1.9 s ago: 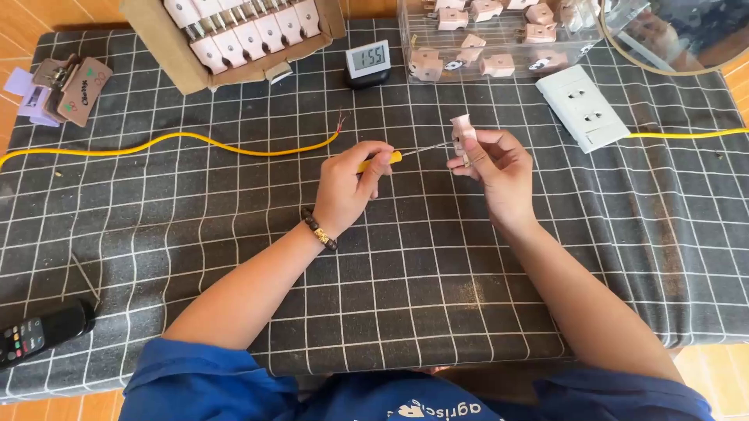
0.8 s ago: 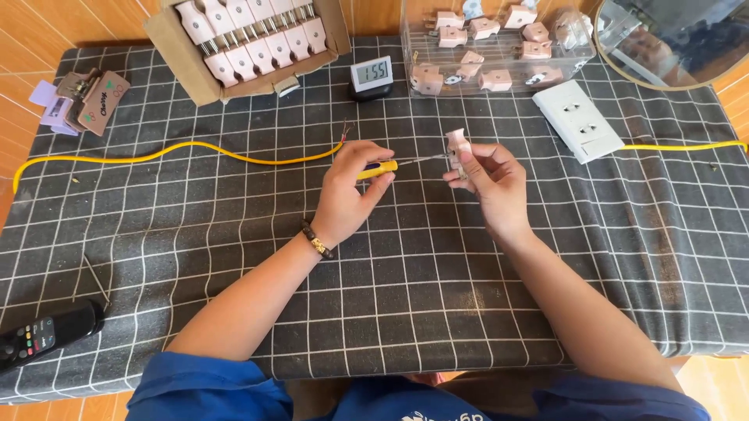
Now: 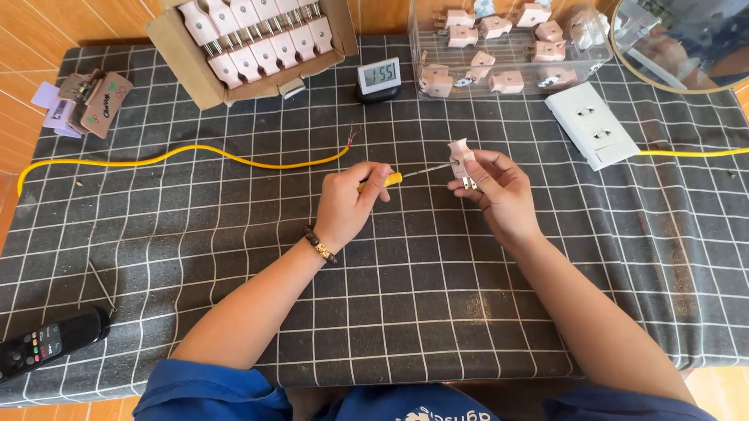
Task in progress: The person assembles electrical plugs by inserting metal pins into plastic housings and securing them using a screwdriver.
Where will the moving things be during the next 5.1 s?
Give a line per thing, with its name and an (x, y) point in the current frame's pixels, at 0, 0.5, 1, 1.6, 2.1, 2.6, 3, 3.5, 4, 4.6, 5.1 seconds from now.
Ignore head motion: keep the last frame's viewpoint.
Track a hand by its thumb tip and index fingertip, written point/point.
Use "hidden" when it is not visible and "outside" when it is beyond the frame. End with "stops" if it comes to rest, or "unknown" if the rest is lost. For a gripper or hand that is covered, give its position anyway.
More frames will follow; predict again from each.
yellow-handled screwdriver: (399, 177) (401, 175) (417, 198) (417, 198) (426, 212) (427, 210) (419, 193) (423, 190) (412, 178) (415, 181) (418, 184)
pink plug housing half with screw: (456, 158) (452, 169) (444, 174) (405, 172) (418, 187) (418, 184) (404, 166) (414, 160) stops
pink plug housing half: (465, 156) (460, 168) (457, 171) (447, 177) (448, 171) (449, 169) (455, 164) stops
metal plug pin: hidden hidden (457, 200) (439, 232) stops
left hand: (386, 167)/(393, 177) (386, 169)/(396, 163) (417, 204)/(418, 166) (406, 200)/(404, 151) (410, 215)/(426, 168) (408, 211)/(426, 165) (396, 194)/(409, 147) (410, 195)/(414, 180) (406, 185)/(404, 172) (407, 187)/(407, 174) (409, 190)/(410, 177)
right hand: (470, 160)/(466, 153) (453, 181)/(448, 165) (452, 181)/(442, 169) (443, 186)/(431, 174) (450, 171)/(438, 166) (454, 167)/(439, 163) (463, 159)/(440, 159) (473, 152)/(442, 157) stops

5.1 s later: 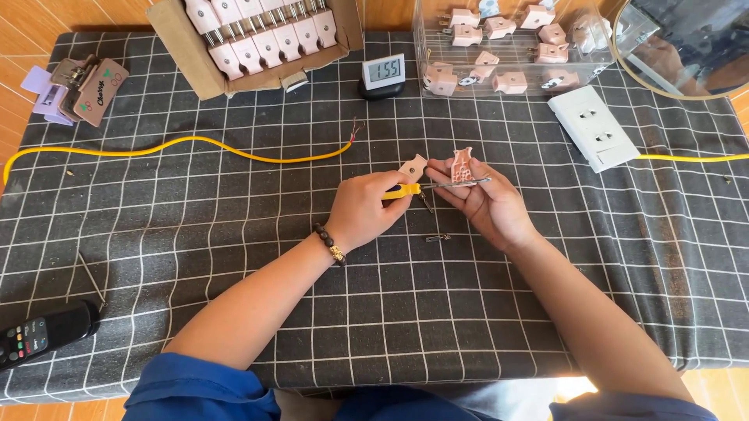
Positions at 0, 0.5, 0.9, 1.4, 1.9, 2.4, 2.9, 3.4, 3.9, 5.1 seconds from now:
yellow-handled screwdriver: (419, 188) (418, 187) (419, 187) (416, 182) (416, 183) (404, 191) (399, 198) (400, 198) (395, 194) (392, 195)
metal plug pin: (426, 202) (426, 202) (426, 202) (426, 202) (426, 202) (442, 182) (470, 175) (472, 185) (469, 175) (463, 175)
left hand: (410, 194)/(410, 181) (410, 193)/(412, 181) (411, 195)/(411, 180) (411, 189)/(409, 179) (410, 189)/(409, 177) (402, 200)/(401, 184) (389, 204)/(395, 191) (389, 202)/(399, 190) (381, 197)/(394, 189) (373, 186)/(385, 189)
right hand: (474, 158)/(445, 164) (476, 157)/(445, 163) (463, 165)/(456, 149) (454, 179)/(455, 169) (436, 205)/(428, 201) (443, 186)/(444, 178) (473, 170)/(466, 156) (478, 175)/(477, 180) (470, 175)/(463, 172) (462, 178)/(459, 174)

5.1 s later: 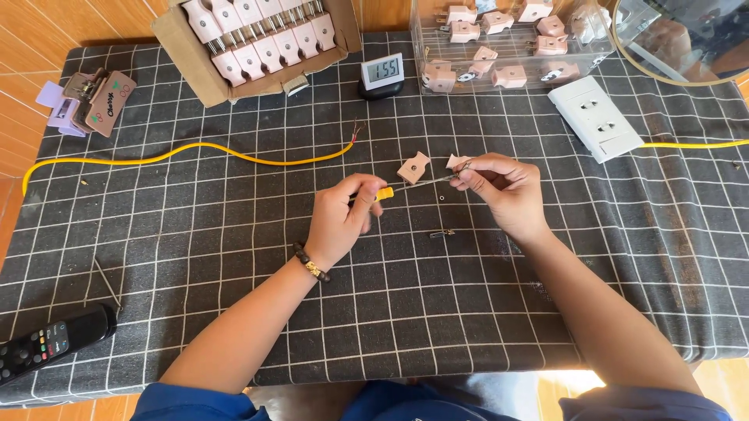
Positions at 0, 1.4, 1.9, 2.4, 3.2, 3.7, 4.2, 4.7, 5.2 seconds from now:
metal plug pin: (461, 170) (449, 176) (439, 176) stops
metal plug pin: (441, 234) (441, 234) (439, 234) (457, 182) (471, 174) (463, 176) stops
left hand: (372, 183)/(384, 187) (364, 174)/(374, 179) (365, 175)/(376, 181) (389, 190)/(385, 184) (386, 193)/(383, 182) (387, 196)/(388, 186) (383, 191)/(389, 192) (386, 193)/(394, 178) (384, 185)/(389, 184)
right hand: (460, 173)/(457, 169) (453, 179)/(451, 175) (444, 238)/(440, 229) (461, 179)/(459, 172) (472, 171)/(464, 170) (468, 175)/(461, 169) (463, 177)/(461, 173) stops

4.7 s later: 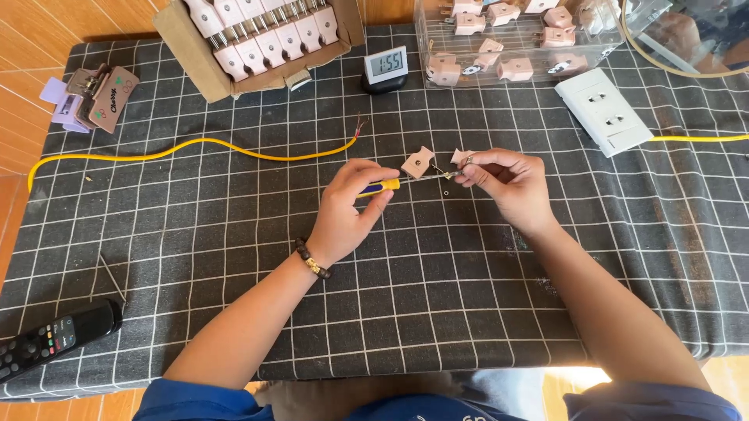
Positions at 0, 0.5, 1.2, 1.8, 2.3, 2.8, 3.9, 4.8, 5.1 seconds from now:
yellow-handled screwdriver: (397, 184) (393, 186) (414, 217) (411, 219) (411, 219) (411, 219) (411, 219) (417, 201) (403, 187)
metal plug pin: (462, 167) (462, 167) (468, 157) (465, 158) (451, 175) (445, 189) (443, 189) (482, 150) (474, 156)
yellow cable with stripped end: (205, 140) (205, 140) (205, 140) (202, 146) (213, 171) (226, 177) (228, 179) (240, 191) (238, 192)
left hand: (388, 187)/(396, 172) (386, 179)/(392, 178) (410, 224)/(409, 215) (344, 172)/(353, 151) (377, 185)/(400, 173) (400, 206)/(418, 202) (404, 211)/(419, 209) (408, 211)/(409, 198) (395, 191)/(403, 181)
right hand: (466, 169)/(465, 164) (464, 170)/(463, 166) (468, 156)/(469, 150) (466, 159)/(464, 152) (453, 177)/(449, 176) (448, 189)/(441, 185) (444, 190)/(437, 186) (487, 148)/(482, 140) (477, 155)/(472, 151)

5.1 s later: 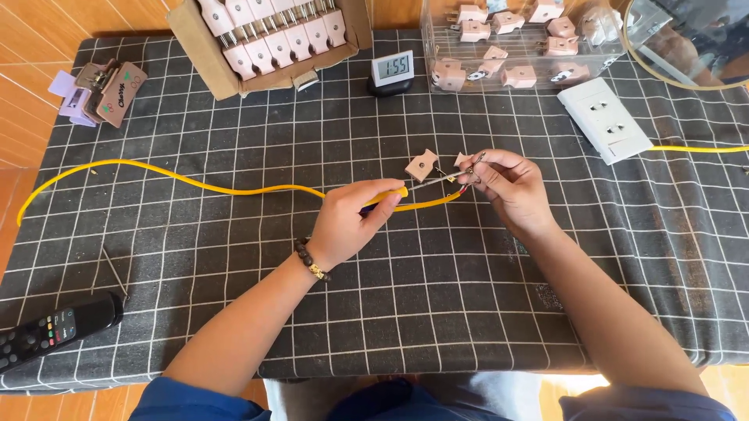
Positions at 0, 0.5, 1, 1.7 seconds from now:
metal plug pin: (475, 164) (467, 171) (461, 175) (463, 178)
right hand: (478, 163)/(473, 158) (466, 171)/(463, 166) (460, 175)/(458, 170) (462, 178)/(460, 173)

